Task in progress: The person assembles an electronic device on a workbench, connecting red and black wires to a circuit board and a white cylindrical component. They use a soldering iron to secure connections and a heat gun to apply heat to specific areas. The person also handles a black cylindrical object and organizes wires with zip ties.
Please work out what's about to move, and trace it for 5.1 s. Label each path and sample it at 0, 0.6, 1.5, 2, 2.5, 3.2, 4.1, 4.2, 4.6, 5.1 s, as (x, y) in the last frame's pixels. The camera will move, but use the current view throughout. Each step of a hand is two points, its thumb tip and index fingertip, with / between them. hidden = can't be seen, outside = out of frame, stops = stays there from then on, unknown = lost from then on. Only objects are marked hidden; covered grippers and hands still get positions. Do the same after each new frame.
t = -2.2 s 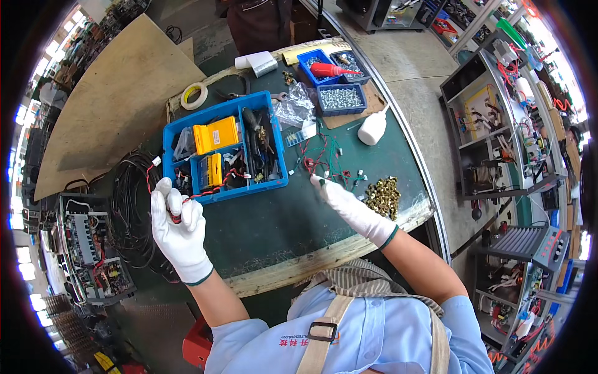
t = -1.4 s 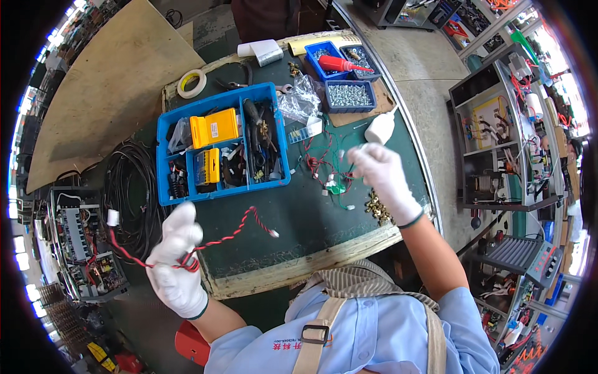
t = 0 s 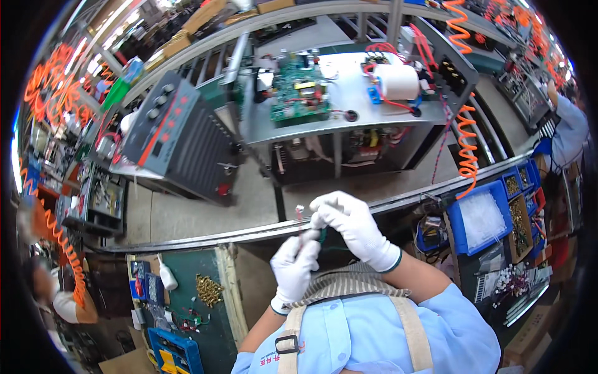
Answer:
red and black twisted wire with ferrite ring: (302, 227) (313, 171) hidden hidden (296, 200) hidden (321, 168) (314, 168) (306, 154) (316, 160)
green twisted wire with white connectors: (324, 236) (337, 202) hidden hidden (434, 157) (352, 162) (327, 127) (324, 123) (351, 112) (340, 119)
left hand: (309, 243)/(312, 235) (325, 174)/(329, 170) (345, 149)/(334, 150) (343, 147)/(331, 151) (292, 182)/(302, 183) (342, 125)/(351, 111) (299, 121)/(311, 118) (302, 121)/(313, 119) (311, 143)/(311, 128) (314, 153)/(304, 129)
right hand: (321, 207)/(313, 206) (365, 158)/(367, 154) (375, 139)/(380, 142) (376, 140)/(379, 135) (492, 204)/(488, 185) (351, 132)/(345, 133) (337, 133)/(333, 114) (339, 127)/(335, 113) (358, 89)/(358, 86) (340, 106)/(340, 104)

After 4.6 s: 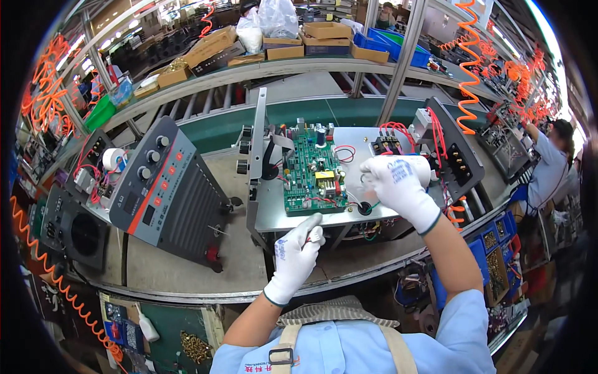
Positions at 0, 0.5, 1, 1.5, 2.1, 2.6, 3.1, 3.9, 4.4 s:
red and black twisted wire with ferrite ring: (309, 240) (318, 244) hidden hidden (313, 276) (308, 284) (276, 300) (229, 319) (219, 328)
green twisted wire with white connectors: (357, 198) (344, 203) (332, 207) (316, 211) (315, 205) (316, 203) hidden hidden hidden
left hand: (317, 231)/(315, 212) (315, 237)/(307, 212) (315, 225)/(312, 216) (304, 231)/(314, 233) (299, 230)/(317, 231) (300, 240)/(317, 240) (305, 231)/(323, 233) (159, 330)/(176, 309) (199, 327)/(187, 328)
right hand: (366, 175)/(366, 170) (345, 189)/(345, 187) (349, 209)/(344, 189) (322, 230)/(311, 224) (317, 192)/(313, 188) (316, 196)/(312, 193) (312, 198)/(306, 178) (325, 257)/(319, 256) (218, 286)/(219, 292)

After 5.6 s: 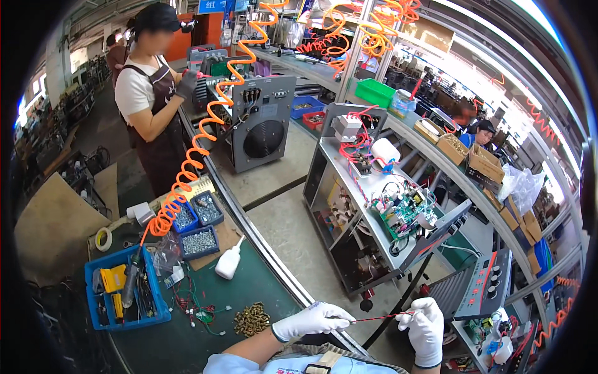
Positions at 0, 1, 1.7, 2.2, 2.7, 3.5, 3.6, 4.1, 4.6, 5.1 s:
red and black twisted wire with ferrite ring: (366, 319) (373, 316) (389, 328) (412, 335) (536, 309) (495, 323) (493, 324) (494, 327) stops
left hand: (347, 324)/(354, 322) (354, 321)/(360, 320) (367, 328)/(371, 324) (385, 337)/(389, 333) (521, 308)/(533, 302) (493, 307)/(489, 304) (493, 312)/(488, 308) (490, 320)/(485, 316) (488, 329)/(482, 325) (493, 324)/(495, 320)
right hand: (419, 311)/(417, 306) (431, 302)/(425, 296) (446, 327)/(440, 322) (458, 332)/(454, 329) (538, 322)/(542, 313) (507, 346)/(506, 341) (503, 347)/(503, 341) (525, 316)/(524, 316) (507, 342)/(505, 341) (503, 337)/(503, 336)

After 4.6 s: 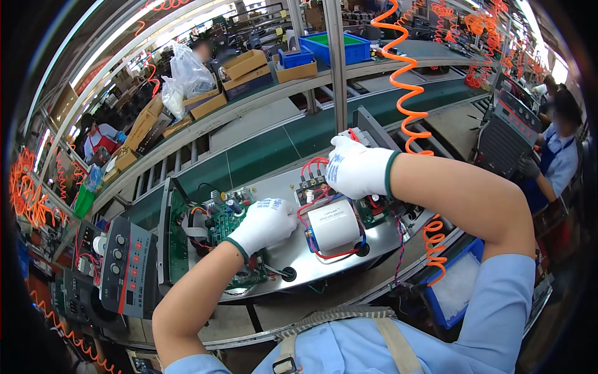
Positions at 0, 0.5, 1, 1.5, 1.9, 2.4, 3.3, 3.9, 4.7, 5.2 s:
red and black twisted wire with ferrite ring: (305, 208) (311, 203) (278, 218) (292, 202) (342, 170) (331, 193) (273, 259) (278, 231) (274, 233) (275, 257)
bundle of thick red wires: hidden hidden hidden hidden (368, 188) (365, 179) (363, 189) (348, 180) (348, 184) (379, 139)
left hand: (293, 219)/(285, 223) (284, 214)/(282, 207) (210, 250)/(212, 241) (259, 198)/(270, 179) (351, 180)/(350, 166) (345, 194)/(344, 188) (352, 204)/(345, 204) (316, 165)/(318, 149) (310, 148)/(310, 129) (335, 193)/(320, 192)
right hand: (350, 186)/(350, 185) (347, 179)/(347, 177) (344, 182)/(344, 175) (339, 187)/(339, 171) (346, 157)/(342, 136) (350, 152)/(344, 135) (346, 147)/(341, 131) (357, 164)/(348, 152) (372, 155)/(354, 145) (399, 136)/(390, 126)

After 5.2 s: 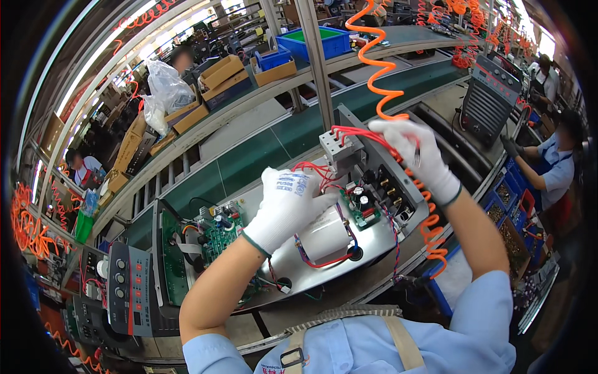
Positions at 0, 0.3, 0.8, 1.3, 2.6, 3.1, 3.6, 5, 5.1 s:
red and black twisted wire with ferrite ring: (271, 266) (272, 248) (272, 237) (275, 241) (273, 232) (275, 231) (277, 229) (272, 234) (272, 232)
left hand: (325, 197)/(310, 198) (321, 200)/(312, 197) (309, 196)/(311, 191) (315, 191)/(313, 188) (292, 176)/(293, 174) (298, 239)/(297, 232) (280, 324)/(278, 323) (291, 194)/(291, 186) (297, 160)/(298, 164)
right hand: (386, 132)/(375, 123) (423, 135)/(404, 126) (331, 184)/(343, 179) (332, 177)/(336, 176) (331, 180)/(341, 178) (337, 176)/(342, 174) (335, 174)/(341, 170) (336, 189)/(341, 189) (339, 201)/(340, 200)

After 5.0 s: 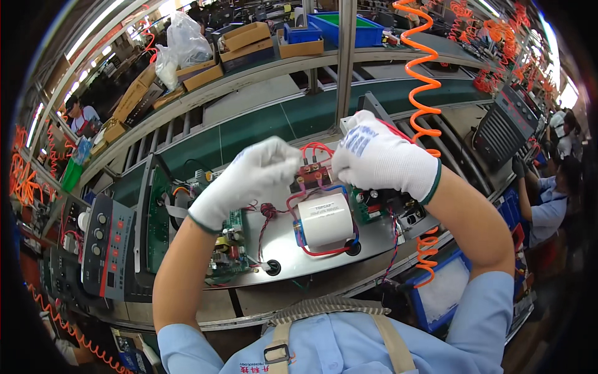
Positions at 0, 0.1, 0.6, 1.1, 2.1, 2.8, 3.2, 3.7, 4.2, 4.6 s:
red and black twisted wire with ferrite ring: (268, 211) (269, 210) (288, 207) (270, 220) (286, 232) (275, 217) (271, 211) (272, 218) (272, 218) hidden
red and blue twisted wire: (395, 248) (395, 248) (395, 248) (395, 248) (395, 248) (395, 248) (395, 248) (395, 248) (339, 262) (328, 228)
left hand: (300, 172)/(299, 164) (313, 137)/(312, 142) (345, 135)/(349, 143) (338, 168)/(332, 165) (369, 174)/(376, 152) (338, 170)/(344, 158) (259, 223)/(248, 220) (201, 207)/(194, 197) (384, 231)/(380, 241) (366, 185)/(373, 193)
right hand: (346, 176)/(350, 177) (349, 188)/(349, 188) (355, 132)/(354, 121) (358, 127)/(351, 110) (353, 138)/(349, 122) (357, 128)/(349, 117) (356, 121)/(349, 108) (398, 277)/(405, 260) (332, 293)/(334, 297) (349, 281)/(333, 260)

